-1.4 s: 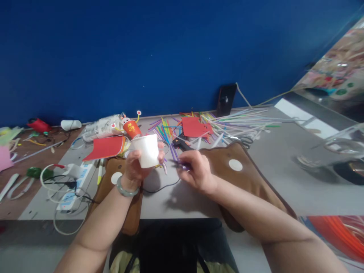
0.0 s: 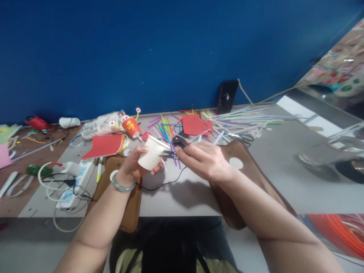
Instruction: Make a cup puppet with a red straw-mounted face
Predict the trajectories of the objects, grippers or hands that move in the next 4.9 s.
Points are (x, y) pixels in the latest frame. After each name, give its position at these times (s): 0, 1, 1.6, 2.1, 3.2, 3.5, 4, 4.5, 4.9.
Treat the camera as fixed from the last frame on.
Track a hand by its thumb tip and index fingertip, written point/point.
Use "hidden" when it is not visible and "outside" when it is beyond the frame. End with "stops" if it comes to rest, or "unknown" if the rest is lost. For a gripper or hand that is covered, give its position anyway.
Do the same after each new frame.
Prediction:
white paper cup: (152, 153) (151, 142) (153, 146) (154, 143) (157, 145) (157, 144) (149, 140) (144, 134) (150, 139)
small dark scissors: (172, 154) (177, 142) (175, 145) (173, 151) (172, 147) (168, 148) (173, 144) (172, 157) (164, 154)
left hand: (148, 147)/(164, 145) (148, 137)/(154, 136) (163, 151)/(161, 143) (167, 151)/(151, 136) (165, 153)/(154, 138) (164, 153)/(155, 138) (161, 146)/(148, 134) (135, 129)/(153, 134) (142, 132)/(162, 139)
right hand: (184, 154)/(177, 153) (178, 147)/(178, 150) (174, 148)/(174, 152) (173, 155)/(171, 155) (173, 151)/(172, 153) (177, 150)/(170, 148) (176, 148)/(176, 149) (171, 159)/(168, 158) (171, 159)/(167, 153)

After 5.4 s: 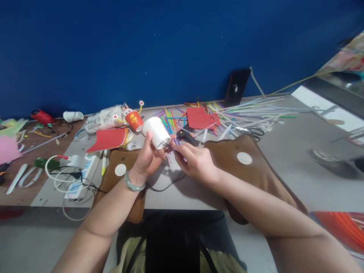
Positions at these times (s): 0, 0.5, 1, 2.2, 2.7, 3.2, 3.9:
white paper cup: (156, 133) (157, 133) (146, 130) (140, 129) (128, 123) (134, 127) (170, 148)
small dark scissors: (172, 147) (170, 146) (179, 142) (190, 130) (181, 156) stops
red paper face on purple straws: (155, 141) (155, 141) (155, 141) (155, 141) (155, 141) (155, 141) (173, 68)
left hand: (150, 128)/(170, 134) (151, 127)/(169, 133) (139, 127)/(157, 127) (130, 124)/(145, 123) (125, 123)/(125, 113) (133, 127)/(131, 116) (172, 160)/(171, 136)
right hand: (176, 152)/(172, 148) (180, 150)/(171, 146) (182, 148)/(179, 148) (192, 132)/(187, 129) (170, 146)/(175, 144) (167, 141)/(173, 143) (171, 123)/(175, 121)

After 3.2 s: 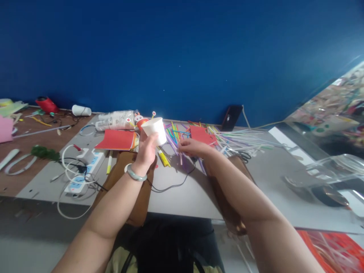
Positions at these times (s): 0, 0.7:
white paper cup: (155, 132) (183, 155)
red paper face on purple straws: (171, 142) (202, 97)
left hand: (157, 132)/(154, 122) (184, 166)/(184, 146)
right hand: (176, 150)/(181, 152) (191, 134)/(191, 134)

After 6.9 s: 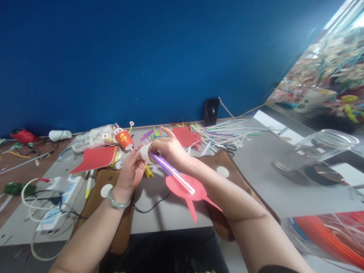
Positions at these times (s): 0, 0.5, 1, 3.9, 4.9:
white paper cup: (147, 154) (146, 152) (147, 152) (162, 150) (160, 153)
red paper face on purple straws: (176, 176) (167, 183) (168, 180) (199, 130) (187, 134)
left hand: (143, 150)/(144, 147) (151, 158)/(151, 151) (147, 151)/(151, 152) (142, 157)/(142, 150) (141, 159)/(143, 152)
right hand: (153, 152)/(153, 155) (152, 152)/(151, 156) (154, 151)/(154, 155) (158, 154)/(156, 144) (149, 157)/(147, 150)

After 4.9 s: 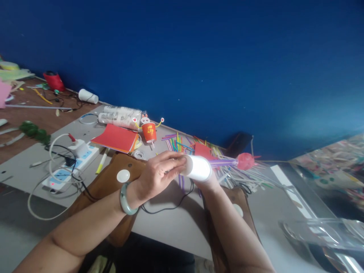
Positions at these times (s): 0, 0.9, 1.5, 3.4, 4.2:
red paper face on purple straws: (231, 162) (227, 161) (221, 159) hidden (226, 162)
left hand: (184, 168)/(189, 161) (180, 164)/(183, 164) (182, 165)/(181, 165) (186, 177)/(188, 166) (187, 179)/(189, 165)
right hand: (177, 163)/(175, 154) (183, 165)/(179, 159) (181, 170)/(178, 162) unknown

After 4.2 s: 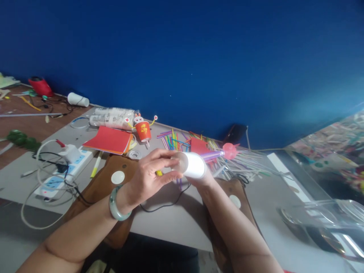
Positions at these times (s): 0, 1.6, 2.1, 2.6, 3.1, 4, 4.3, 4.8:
white paper cup: (191, 165) (190, 160) stops
red paper face on purple straws: (219, 154) (227, 150) (220, 149) (227, 147) (228, 147) (222, 145) (220, 144) (224, 143)
left hand: (180, 174)/(181, 161) (177, 167)/(180, 156) (177, 169)/(179, 158) (171, 158)/(172, 157) (171, 161)/(173, 162) stops

